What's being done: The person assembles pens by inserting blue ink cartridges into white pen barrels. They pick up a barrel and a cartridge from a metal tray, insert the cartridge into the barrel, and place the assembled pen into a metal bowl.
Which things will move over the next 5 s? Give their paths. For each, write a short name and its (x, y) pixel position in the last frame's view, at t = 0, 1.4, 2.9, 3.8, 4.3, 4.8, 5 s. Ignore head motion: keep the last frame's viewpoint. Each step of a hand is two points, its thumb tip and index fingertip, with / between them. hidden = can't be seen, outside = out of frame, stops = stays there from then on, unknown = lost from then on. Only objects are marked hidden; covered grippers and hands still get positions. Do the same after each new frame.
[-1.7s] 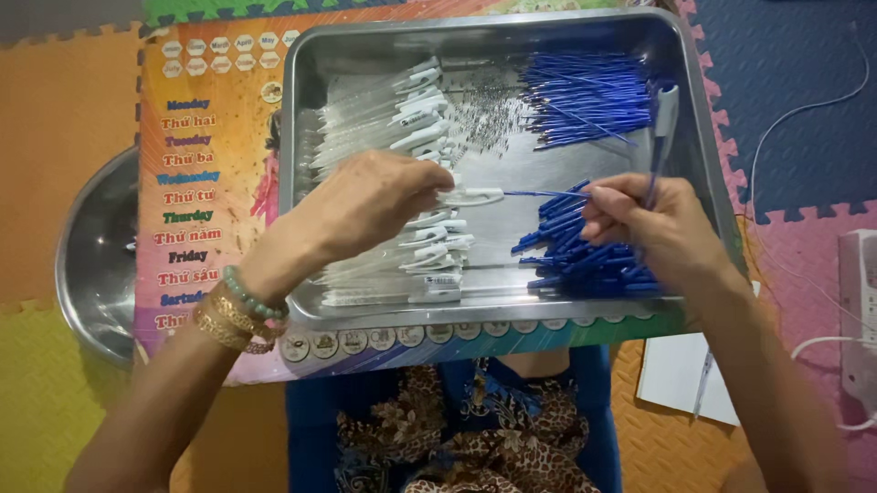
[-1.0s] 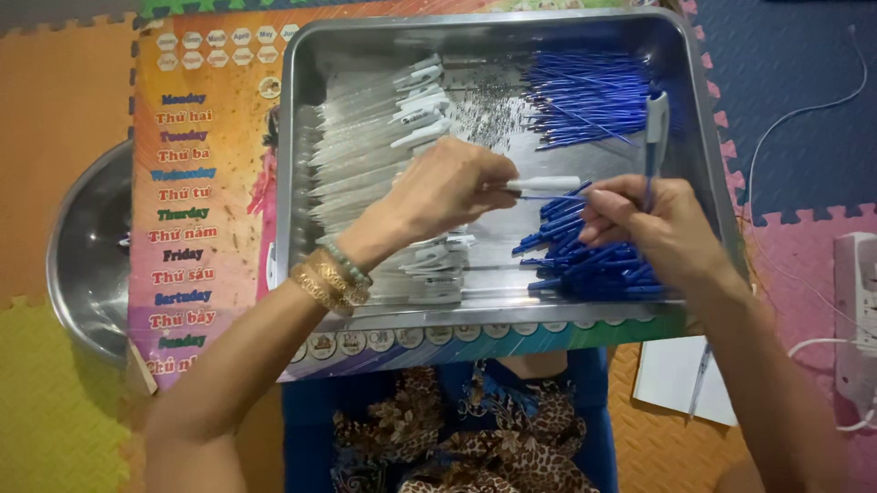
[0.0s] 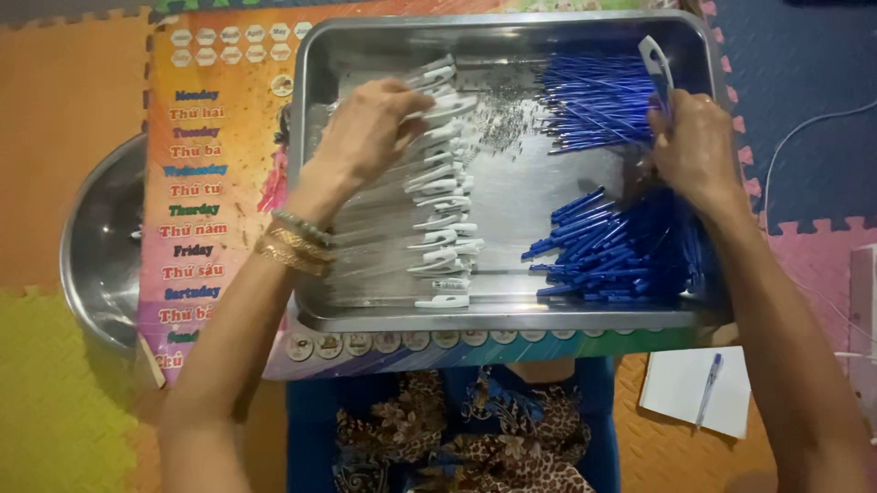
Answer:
blue pen with white clip: (667, 99) (721, 303) (577, 298) (624, 368) (610, 392) (605, 391) (584, 417)
clear pen with white clip: hidden (267, 255) (347, 356) (464, 359) (461, 371) (471, 357) (468, 354)
blue plastic pen plunger: hidden hidden hidden (515, 290) (508, 297) (503, 296) (495, 291)
left hand: (426, 129)/(430, 110) (309, 187)/(305, 167) (386, 343)/(399, 331) (472, 338)/(513, 315) (474, 347)/(507, 330) (475, 351)/(499, 322) (474, 349)/(495, 321)
right hand: (656, 115)/(657, 108) (664, 293)/(645, 277) (524, 324)/(516, 313) (538, 355)/(546, 348) (513, 362)/(524, 357) (506, 359)/(516, 357) (490, 372)/(509, 370)

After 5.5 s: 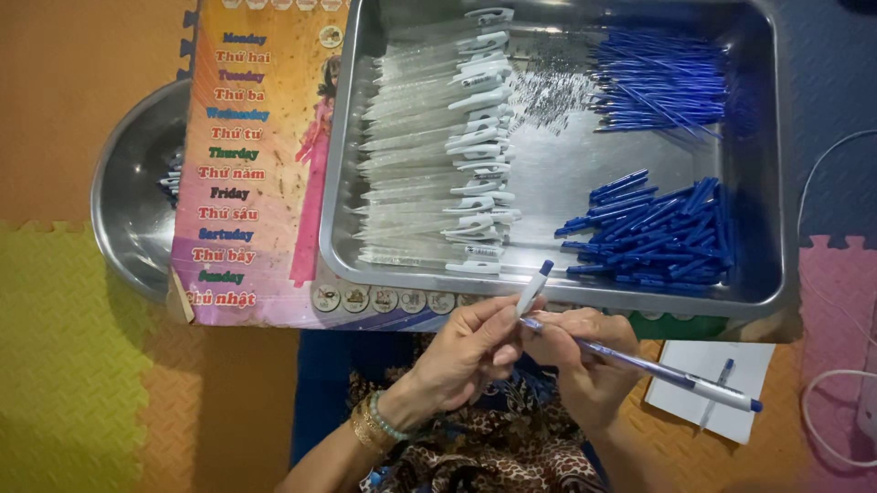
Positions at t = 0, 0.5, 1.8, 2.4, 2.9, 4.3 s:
blue pen with white clip: (641, 364) (604, 400) (640, 368) (626, 382) (648, 344) (631, 315)
clear pen with white clip: (515, 315) (506, 312) (511, 334) (513, 322) (518, 332) (526, 353)
left hand: (513, 315)/(544, 302) (505, 312)/(523, 284) (514, 310)/(544, 311) (513, 308)/(545, 302) (521, 310)/(557, 312) (532, 334)/(564, 325)
right hand: (551, 326)/(547, 330) (527, 338)/(542, 333) (553, 329)/(560, 332) (534, 334)/(551, 329) (567, 317)/(572, 327) (576, 311)/(563, 311)

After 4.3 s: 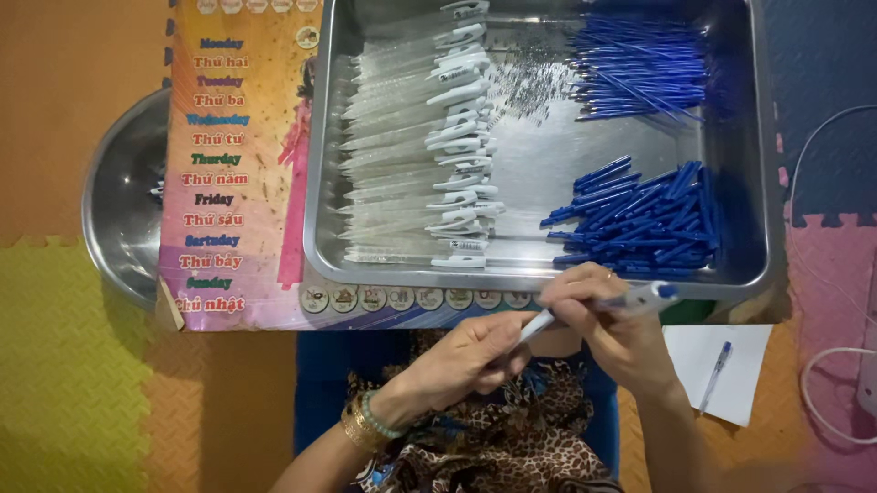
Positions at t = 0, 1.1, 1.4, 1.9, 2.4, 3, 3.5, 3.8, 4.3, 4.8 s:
blue pen with white clip: (614, 303) (740, 231) (785, 216) (731, 226) (783, 91) (773, 51) (754, 54) (762, 56) (770, 45) (811, 59)
clear pen with white clip: (514, 345) (532, 359) (527, 352) (513, 341) (504, 244) (490, 42) (502, 3) (497, 29) (552, 75) (464, 20)
blue plastic pen plunger: hidden (643, 280) (672, 263) hidden hidden hidden hidden hidden hidden hidden
thin blue ink cartridge: hidden (598, 313) (604, 305) (594, 291) (688, 106) (649, 92) (638, 96) (642, 96) (661, 100) hidden
left hand: (518, 326)/(552, 315) (569, 343)/(588, 341) (572, 335)/(598, 309) (561, 316)/(593, 300) (547, 246)/(579, 226) (504, 54)/(501, 79) (537, 55)/(512, 60) (517, 63)/(504, 71) (587, 76)/(560, 84) (507, 34)/(527, 2)
right hand: (560, 302)/(547, 302) (683, 239)/(668, 264) (716, 224)/(697, 250) (691, 242)/(676, 226) (728, 128)/(712, 156) (742, 65)/(725, 72) (733, 75)/(715, 89) (738, 89)/(712, 90) (721, 72)/(714, 87) (760, 96)/(758, 93)

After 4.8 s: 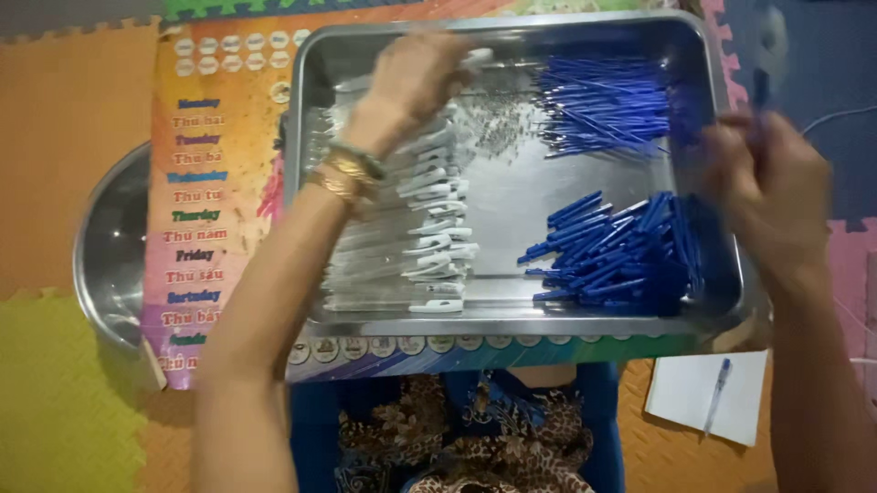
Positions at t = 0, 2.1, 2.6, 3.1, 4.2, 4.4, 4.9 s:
blue pen with white clip: (761, 96) (495, 410) (494, 407) (526, 393) (684, 365) (644, 376) (625, 369)
clear pen with white clip: hidden hidden hidden hidden (485, 391) (484, 375) (489, 356)
blue plastic pen plunger: hidden hidden hidden hidden (502, 312) (493, 296) (501, 286)
right hand: (717, 132)/(716, 128) (505, 431)/(510, 433) (504, 425)/(511, 428) (516, 418)/(501, 413) (644, 376)/(572, 367) (541, 367)/(547, 362) (516, 345)/(529, 343)

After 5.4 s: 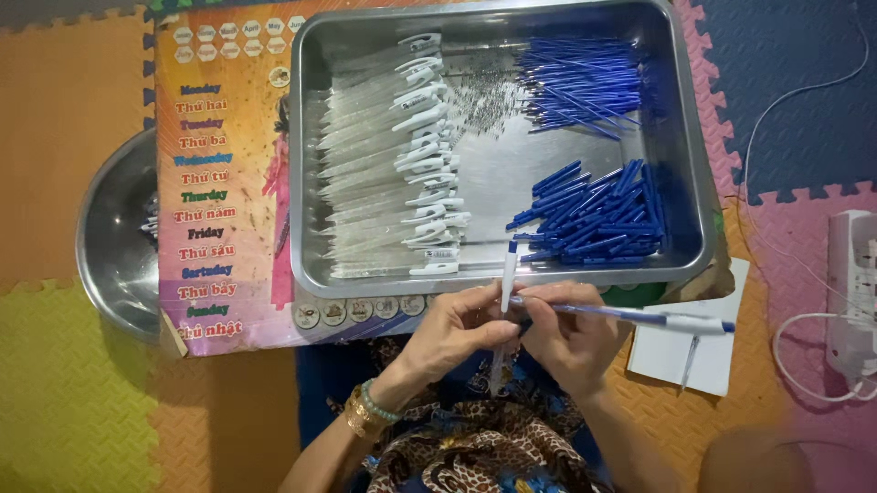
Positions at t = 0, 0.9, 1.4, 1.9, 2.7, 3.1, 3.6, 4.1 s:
blue pen with white clip: (623, 314) (616, 317) (624, 332) (624, 340) (595, 380) (587, 272) (697, 200) (659, 204)
clear pen with white clip: (503, 315) (505, 290) (505, 297) (502, 303) (494, 312) (505, 336) (498, 341) (495, 324)
blue plastic pen plunger: (513, 246) (521, 232) hidden hidden (514, 253) (554, 251) (610, 247) hidden
left hand: (515, 329)/(518, 282) (502, 291)/(518, 264) (503, 276)/(536, 263) (504, 271)/(538, 271) (495, 290)/(530, 286) (511, 317)/(543, 329) (511, 318)/(545, 321) (509, 321)/(532, 300)
right hand: (526, 295)/(538, 295) (524, 286)/(535, 291) (532, 286)/(549, 295) (537, 295)/(553, 301) (524, 336)/(524, 335) (552, 287)/(530, 283) (648, 209)/(628, 226) (647, 214)/(660, 209)

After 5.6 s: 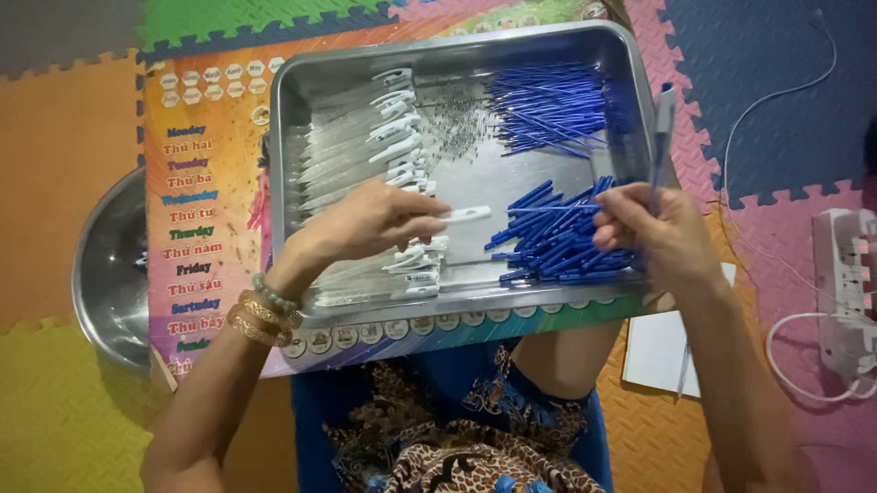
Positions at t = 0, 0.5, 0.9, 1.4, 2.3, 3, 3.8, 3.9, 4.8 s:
blue pen with white clip: (658, 162) (625, 149) (649, 87) (613, 85) (650, 204) (642, 222) (546, 282) (545, 280) (548, 287)
clear pen with white clip: (425, 219) (485, 188) (458, 135) (427, 109) hidden hidden hidden hidden hidden
thin blue ink cartridge: (559, 208) (545, 196) (556, 136) hidden hidden hidden hidden hidden hidden
clear pen with white clip: (266, 261) (266, 261) (266, 261) (266, 261) (266, 261) (325, 270) (397, 280) (408, 288) (444, 281)
left hand: (444, 225)/(454, 218) (500, 208)/(502, 189) (473, 152)/(462, 150) (439, 118)/(442, 105) (273, 211)/(259, 182) (279, 193)/(283, 185) (379, 265)/(417, 251) (393, 269)/(429, 258) (435, 282)/(449, 254)
right hand: (608, 193)/(596, 199) (584, 181)/(577, 187) (613, 109)/(604, 122) (595, 102)/(600, 89) (612, 214)/(605, 203) (606, 230)/(593, 220) (461, 294)/(462, 287) (454, 289)/(461, 281) (455, 280)/(470, 281)

